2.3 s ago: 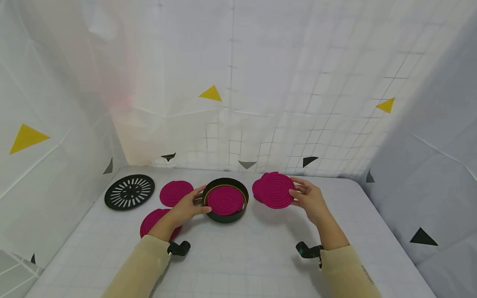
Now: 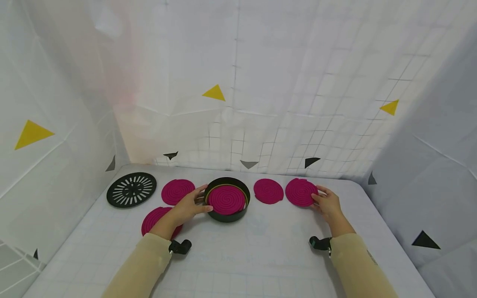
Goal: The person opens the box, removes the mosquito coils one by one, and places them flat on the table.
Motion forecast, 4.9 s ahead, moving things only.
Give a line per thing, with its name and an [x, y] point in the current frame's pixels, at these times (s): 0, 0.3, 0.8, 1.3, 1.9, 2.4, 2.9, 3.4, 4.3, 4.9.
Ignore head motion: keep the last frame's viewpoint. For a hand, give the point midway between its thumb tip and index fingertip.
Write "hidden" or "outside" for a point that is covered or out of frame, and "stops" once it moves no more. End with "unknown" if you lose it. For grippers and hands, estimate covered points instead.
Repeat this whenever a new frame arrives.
right hand: [319, 190] [319, 192] [320, 194] [321, 195] [320, 195] [322, 196] [320, 197] [316, 197] [299, 192] [278, 191]

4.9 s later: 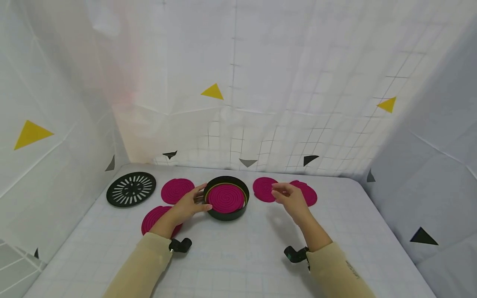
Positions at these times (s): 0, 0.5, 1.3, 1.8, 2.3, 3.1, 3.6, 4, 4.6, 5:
right hand: [277, 189] [259, 189] [244, 185] [238, 185] stops

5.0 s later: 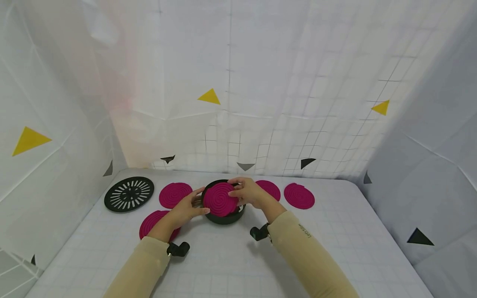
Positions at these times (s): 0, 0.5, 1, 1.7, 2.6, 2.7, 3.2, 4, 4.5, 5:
magenta mosquito coil: [221, 199] [221, 200] [226, 197] [239, 195] [266, 192] [271, 192] [289, 192] [315, 194] [324, 193] [331, 195]
right hand: [232, 189] [234, 190] [240, 187] [256, 187] [284, 186] [289, 186] [308, 188] [335, 193] [343, 193] [349, 196]

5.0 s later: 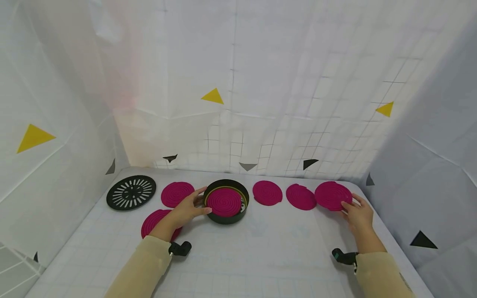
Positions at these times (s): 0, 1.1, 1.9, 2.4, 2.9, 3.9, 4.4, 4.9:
right hand: [352, 197] [353, 199] [354, 203] [354, 206] [354, 207] [353, 209] [349, 210] [344, 207]

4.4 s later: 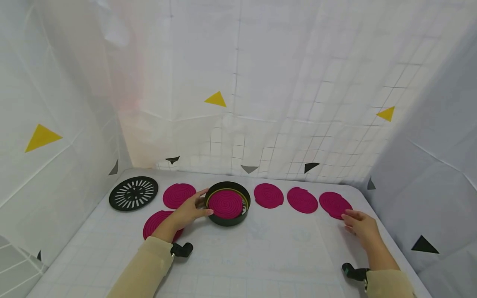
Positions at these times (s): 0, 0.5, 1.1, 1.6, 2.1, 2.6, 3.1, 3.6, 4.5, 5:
right hand: [350, 213] [345, 211] [335, 204] [321, 202] [303, 202] [284, 204] [266, 201] [254, 195] [239, 191] [234, 191]

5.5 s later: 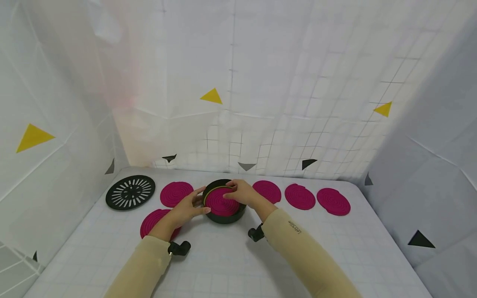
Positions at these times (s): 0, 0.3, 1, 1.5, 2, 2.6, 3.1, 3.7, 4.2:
magenta mosquito coil: [222, 202] [222, 202] [223, 200] [223, 200] [224, 200] [225, 196] [234, 192] [251, 194] [262, 203]
right hand: [229, 191] [230, 189] [234, 186] [235, 187] [236, 189] [240, 186] [250, 181] [267, 183] [279, 193]

